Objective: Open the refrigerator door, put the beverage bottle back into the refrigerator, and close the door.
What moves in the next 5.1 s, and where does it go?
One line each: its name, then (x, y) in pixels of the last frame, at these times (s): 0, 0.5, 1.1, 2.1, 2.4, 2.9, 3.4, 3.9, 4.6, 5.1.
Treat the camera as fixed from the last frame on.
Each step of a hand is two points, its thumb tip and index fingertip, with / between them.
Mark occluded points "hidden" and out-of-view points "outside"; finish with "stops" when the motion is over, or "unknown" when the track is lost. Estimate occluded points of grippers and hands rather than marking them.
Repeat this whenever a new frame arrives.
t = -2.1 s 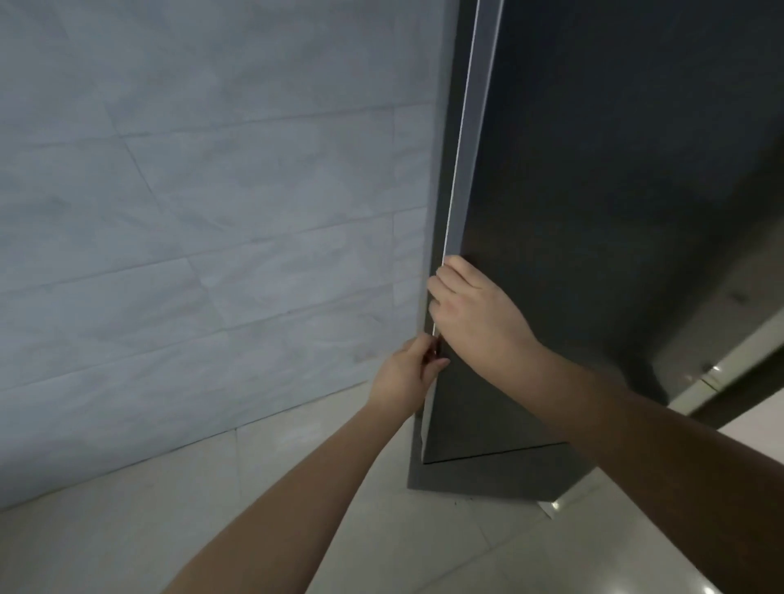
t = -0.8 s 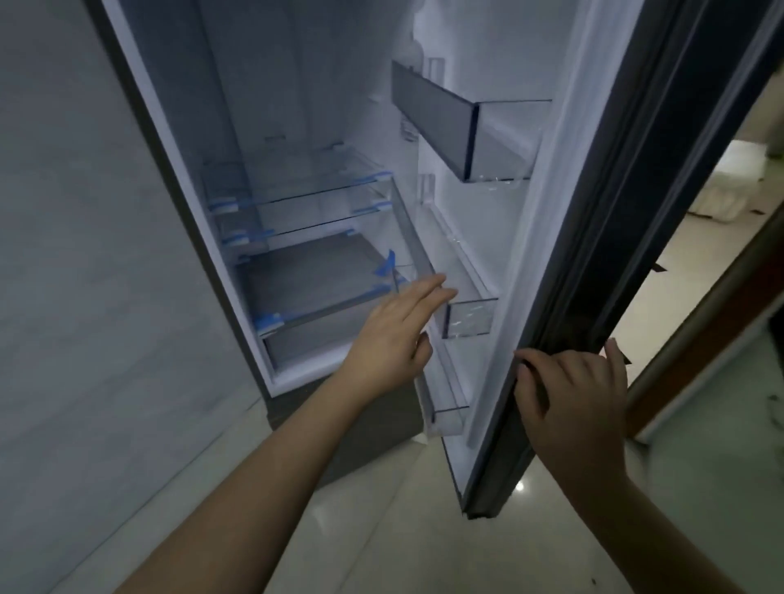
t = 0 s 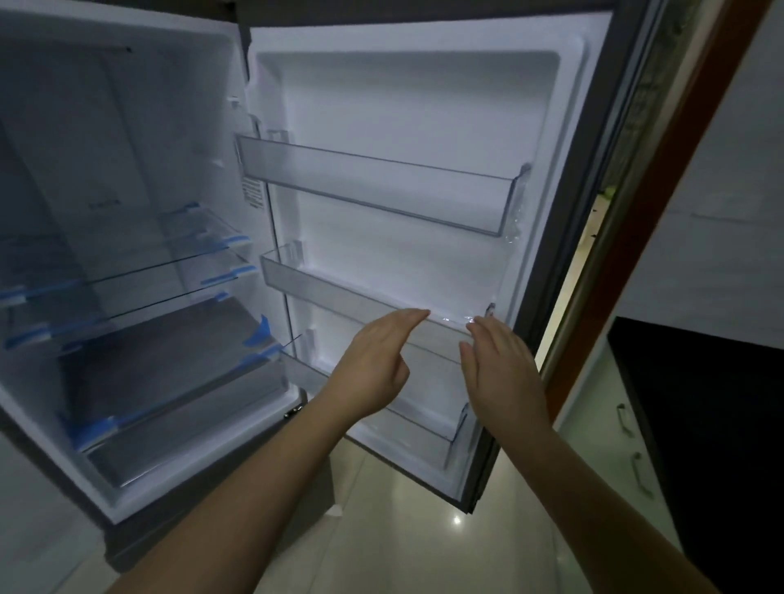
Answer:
dark gray upper refrigerator door: (410, 257) (403, 243) (407, 324) stops
left hand: (397, 355)/(420, 306) (368, 319)/(379, 277) (370, 326)/(393, 286) unknown
right hand: (463, 347)/(470, 329) (491, 323)/(493, 304) (455, 353)/(491, 329) unknown

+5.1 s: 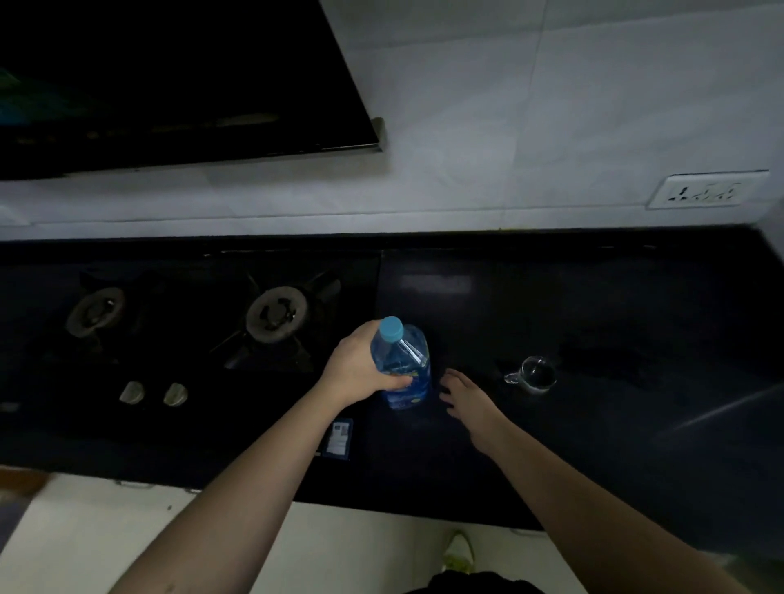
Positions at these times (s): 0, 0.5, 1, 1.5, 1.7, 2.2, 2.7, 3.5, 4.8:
blue beverage bottle: (402, 364) (388, 376) (300, 433) outside outside outside hidden hidden hidden
left hand: (413, 382)/(398, 336) (396, 398)/(381, 341) (299, 472)/(260, 399) outside outside unknown
right hand: (445, 377)/(442, 370) (413, 381)/(400, 383) (336, 437)/(323, 428) outside outside outside unknown

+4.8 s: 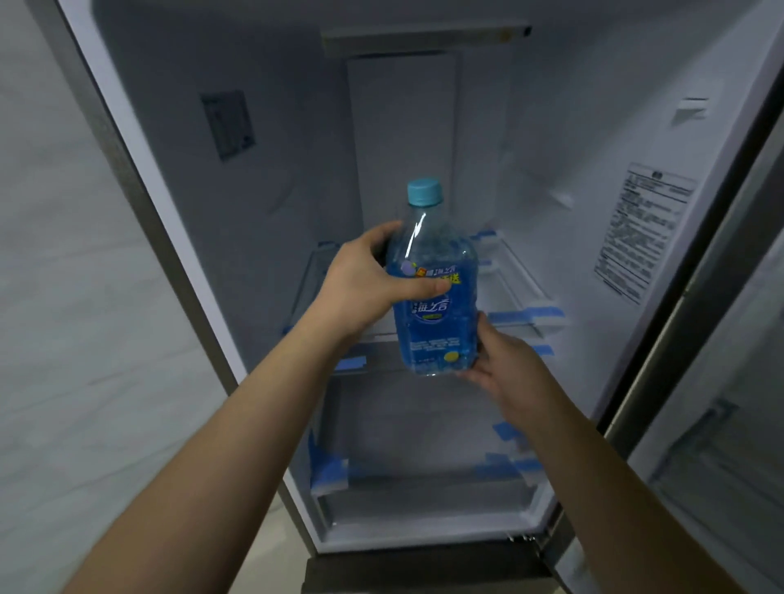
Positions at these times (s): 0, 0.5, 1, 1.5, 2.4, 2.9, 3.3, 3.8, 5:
dark gray upper refrigerator door: (723, 416) (723, 416) (723, 416) (723, 416) (723, 416) (723, 416) (723, 416) (723, 416) outside
blue beverage bottle: (432, 285) (422, 232) stops
left hand: (442, 290)/(420, 237) (429, 230)/(413, 191) (426, 233)/(413, 198) (422, 234)/(411, 202) (409, 290)/(390, 266) (402, 339)/(392, 299) (404, 414)/(397, 354) outside/(514, 537) unknown
right hand: (475, 311)/(450, 322) (445, 255)/(431, 274) (447, 253)/(441, 277) (448, 260)/(437, 279) (440, 289)/(445, 270) (445, 339)/(449, 305) (456, 417)/(466, 374) outside/(611, 586) unknown

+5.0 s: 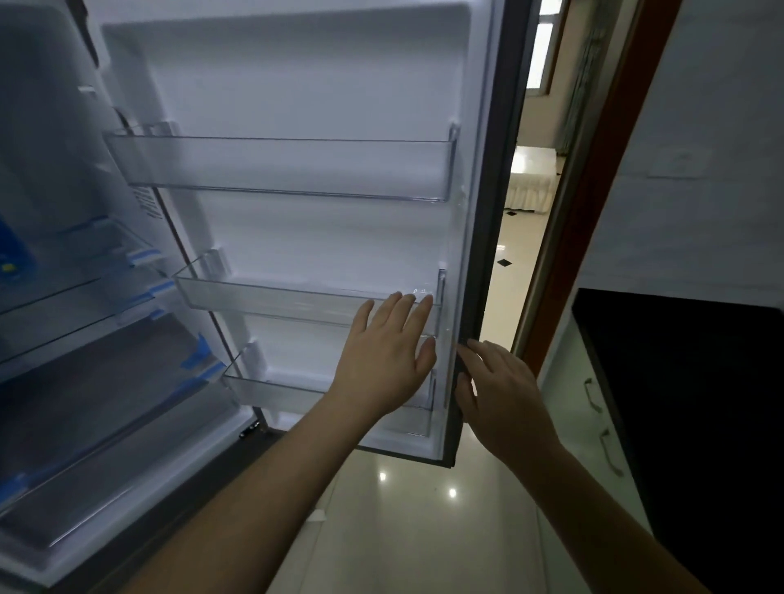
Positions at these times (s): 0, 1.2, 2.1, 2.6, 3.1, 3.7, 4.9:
dark gray upper refrigerator door: (318, 239) (323, 299) (173, 358) outside outside outside outside
left hand: (435, 336)/(426, 296) (313, 461)/(317, 393) outside outside outside outside outside
right hand: (458, 375)/(463, 358) (399, 421)/(414, 358) outside outside outside outside outside

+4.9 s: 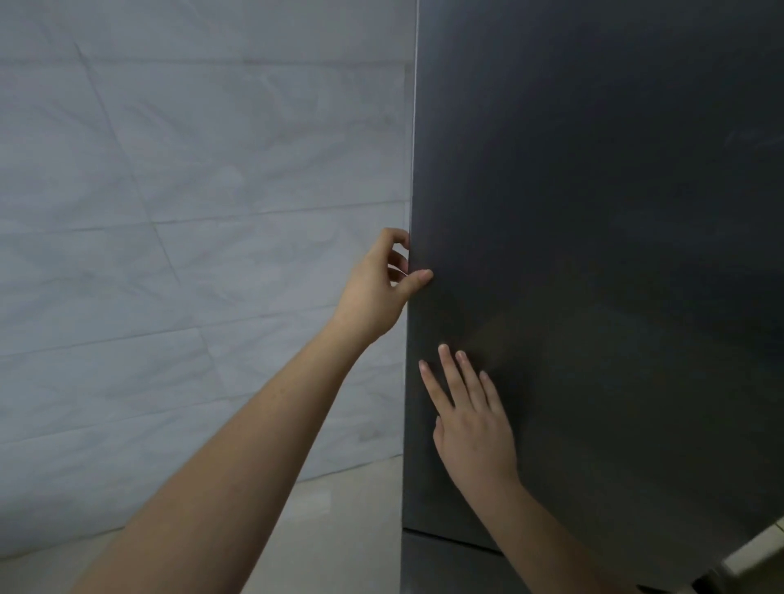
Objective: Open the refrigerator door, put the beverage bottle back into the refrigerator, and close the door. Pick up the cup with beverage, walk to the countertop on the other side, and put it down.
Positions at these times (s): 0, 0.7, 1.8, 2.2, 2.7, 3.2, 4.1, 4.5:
dark gray upper refrigerator door: (594, 276) (561, 292) (561, 292) (561, 292) hidden hidden hidden hidden
left hand: (427, 263)/(411, 240) (388, 347)/(370, 336) outside outside unknown
right hand: (441, 432)/(433, 363) (427, 431)/(425, 375) (224, 592)/(209, 525) outside unknown

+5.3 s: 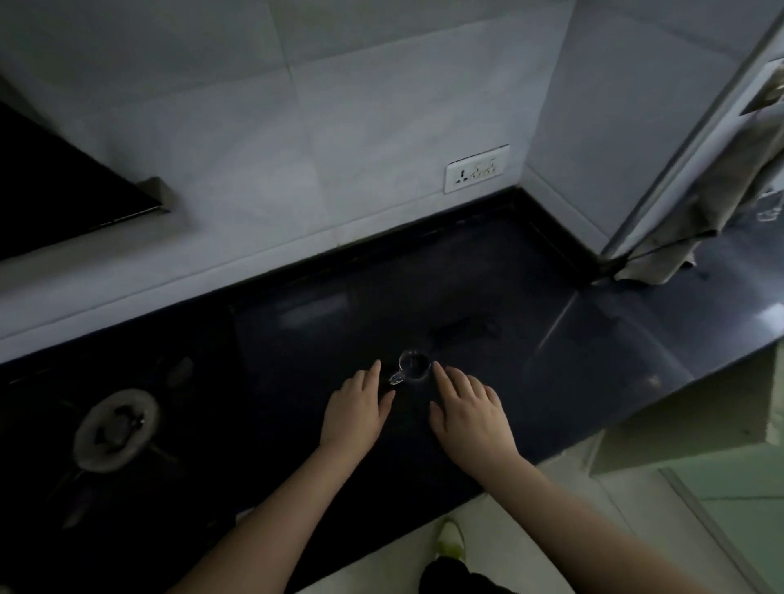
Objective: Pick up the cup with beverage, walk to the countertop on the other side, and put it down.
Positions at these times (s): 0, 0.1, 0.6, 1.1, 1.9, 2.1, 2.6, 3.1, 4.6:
small glass cup with handle: (414, 366) (414, 366) (415, 366) (412, 365) (387, 371) (369, 385) (292, 465) outside outside
left hand: (394, 390)/(376, 361) (391, 385)/(379, 366) (395, 374)/(403, 383) (394, 376)/(403, 389) (364, 383)/(373, 400) (346, 399)/(357, 418) (267, 496)/(278, 518) outside outside
right hand: (432, 405)/(439, 367) (430, 395)/(440, 357) (441, 383)/(446, 360) (448, 372)/(441, 362) (420, 370)/(402, 366) (396, 386)/(380, 380) (316, 452)/(303, 451) outside outside

